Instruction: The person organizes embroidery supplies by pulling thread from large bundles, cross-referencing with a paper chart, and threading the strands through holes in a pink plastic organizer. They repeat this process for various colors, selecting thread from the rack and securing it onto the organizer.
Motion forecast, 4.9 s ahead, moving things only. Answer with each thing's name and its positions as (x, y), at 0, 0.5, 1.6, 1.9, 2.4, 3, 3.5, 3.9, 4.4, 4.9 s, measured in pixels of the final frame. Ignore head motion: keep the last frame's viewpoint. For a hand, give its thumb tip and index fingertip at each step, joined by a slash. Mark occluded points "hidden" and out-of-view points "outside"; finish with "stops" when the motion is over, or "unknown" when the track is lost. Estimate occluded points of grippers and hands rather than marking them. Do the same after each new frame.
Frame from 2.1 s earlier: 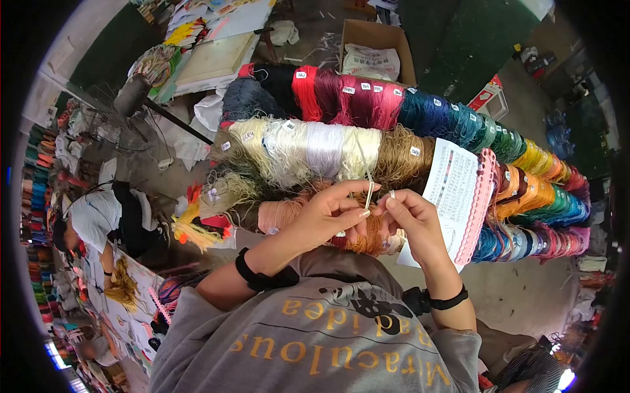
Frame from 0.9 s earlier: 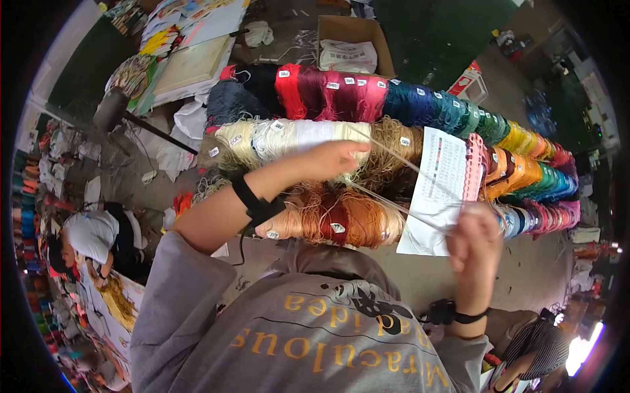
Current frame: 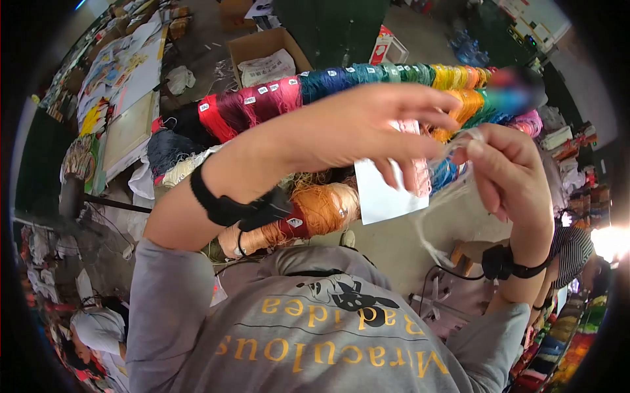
cream thread strands: (453, 149) (422, 26) (473, 101) (476, 113) (443, 119) (454, 144) (400, 115) (397, 113) (412, 126) (398, 80)
pink plastic thread organizer: (419, 169) (419, 169) (419, 169) (419, 169) (419, 169) (442, 135) (438, 138) (439, 137) (443, 138) (435, 140)
left hand: (440, 147)/(454, 110) outside (496, 90)/(477, 110) (442, 105)/(434, 127) (404, 119)/(399, 121) (407, 117)/(402, 116) (390, 110)/(388, 113) (387, 105)/(383, 112) (417, 129)/(414, 127) (359, 49)/(377, 56)
right hand: (473, 141)/(460, 161) (492, 130)/(484, 139) (490, 106)/(484, 105) (549, 101)/(549, 102) (452, 107)/(452, 101) (415, 116)/(413, 115) (411, 118)/(411, 114) (412, 118)/(411, 113) (417, 120)/(417, 114) (407, 126)/(412, 110)

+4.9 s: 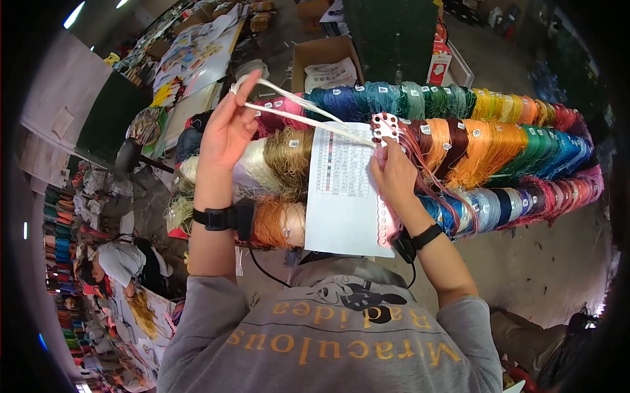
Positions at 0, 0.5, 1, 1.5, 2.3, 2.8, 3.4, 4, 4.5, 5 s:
cream thread strands: (300, 110) (311, 140) (349, 137) (508, 369) outside hidden hidden hidden hidden hidden
printed paper color chart: (345, 192) (345, 192) (352, 193) (454, 267) outside outside outside stops
pink plastic thread organizer: (385, 182) (385, 181) (406, 167) outside outside outside outside stops
left hand: (233, 93)/(247, 96) (262, 137)/(263, 148) (325, 174)/(330, 173) (459, 275)/(464, 272) outside outside unknown
right hand: (376, 158)/(385, 140) (385, 168)/(403, 148) (399, 203)/(420, 182) outside outside outside outside outside stops

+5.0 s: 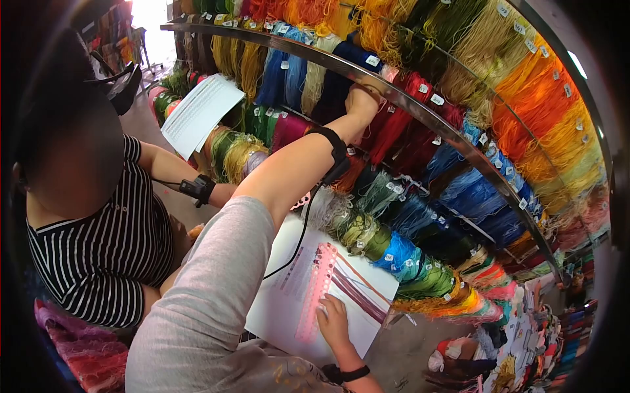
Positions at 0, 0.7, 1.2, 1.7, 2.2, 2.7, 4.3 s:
pale pink thread strands: hidden hidden (364, 97) (374, 100) (375, 158) (357, 200) (384, 365)
left hand: (376, 89)/(373, 84) (371, 95)/(371, 95) (359, 97)/(362, 99) (369, 99)/(371, 104) (365, 193)/(363, 192) (339, 238)/(341, 240) (361, 112)/(361, 108)
right hand: (318, 310)/(321, 301) (317, 311)/(319, 302) (317, 312)/(319, 303) (317, 313)/(318, 304) (365, 263)/(364, 255) (360, 207)/(354, 211) outside

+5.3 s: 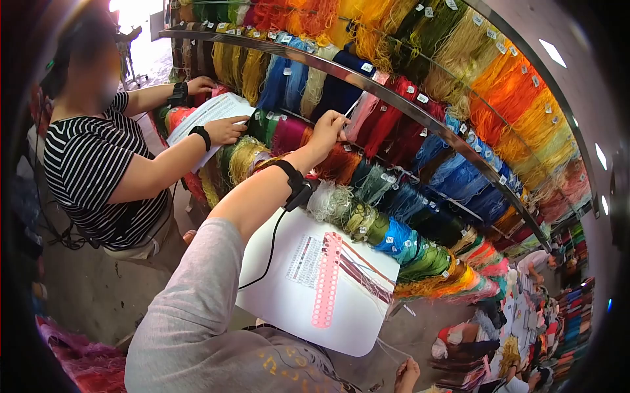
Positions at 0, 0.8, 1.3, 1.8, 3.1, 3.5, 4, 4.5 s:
pale pink thread strands: (392, 354) (362, 232) (359, 231) (380, 221) (380, 308) (382, 317) (366, 280) (365, 279)
left hand: (343, 119)/(346, 122) (353, 266)/(353, 264) (340, 258)/(341, 259) (363, 209)/(362, 213) (337, 311)/(339, 321) (282, 272)/(284, 279) (322, 263)/(324, 265) (330, 263)/(333, 261)
right hand: (411, 357)/(408, 360) (376, 249)/(368, 252) (365, 239)/(359, 244) (383, 244)/(377, 244) (418, 306)/(417, 307) (501, 327)/(495, 332) (340, 259)/(339, 257) (338, 260)/(338, 261)

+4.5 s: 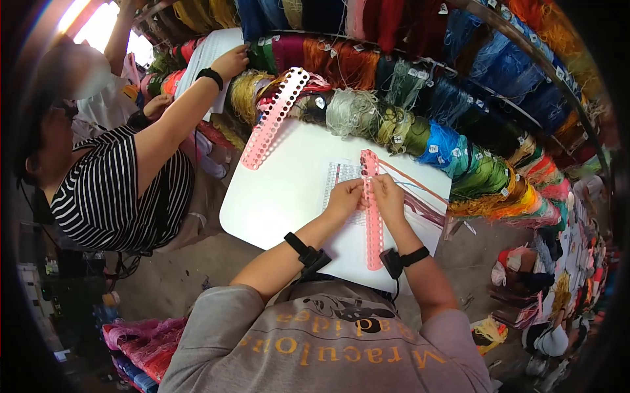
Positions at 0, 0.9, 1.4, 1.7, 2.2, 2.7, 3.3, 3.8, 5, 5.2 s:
pink plastic thread organizer: (372, 209) (369, 211) (368, 211) (368, 211) (367, 211) (369, 212) (369, 212) (374, 211) (395, 215) (395, 214)
pale pink thread strands: (408, 202) (403, 205) (356, 181) (348, 177) (344, 172) (363, 190) (304, 153) (293, 167) (317, 206) (329, 251)
left hand: (363, 186)/(368, 183) (355, 181)/(356, 185) (346, 174)/(348, 182) (333, 164)/(338, 172) (330, 166)/(342, 155) (362, 189)/(366, 187) (317, 166)/(323, 168) (309, 175)/(313, 178) (337, 224)/(338, 208) (339, 255)/(337, 254)
right hand: (373, 182)/(374, 182) (367, 185)/(372, 176) (366, 186)/(370, 180) (366, 186)/(369, 181) (366, 187)/(369, 182) (370, 187)/(374, 179) (360, 193)/(371, 177) (369, 188)/(381, 176) (387, 195)/(394, 187) (389, 194)/(395, 186)

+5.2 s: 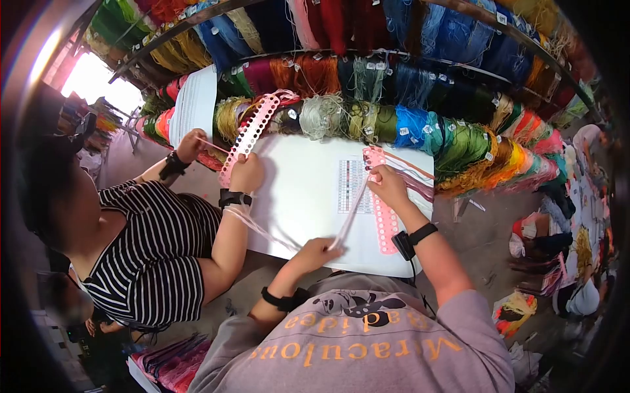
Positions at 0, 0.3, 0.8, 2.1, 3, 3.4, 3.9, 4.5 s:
pale pink thread strands: (325, 246) (298, 192) stops
dark blue thread strand: hidden hidden hidden (431, 82) (418, 249) (415, 122) (415, 71) (412, 63)
left hand: (332, 247)/(330, 246) (287, 204)/(297, 207) (296, 202)/(288, 191) (310, 228)/(305, 216) (384, 249)/(386, 260) (378, 170)/(385, 181) (401, 88)/(398, 77) (403, 73)/(410, 59)
right hand: (370, 183)/(375, 174) (374, 182)/(378, 173) (378, 182)/(379, 176) (428, 83)/(426, 86) (455, 242)/(452, 239) (465, 58)/(450, 62) (412, 48)/(412, 55) (410, 56)/(409, 56)

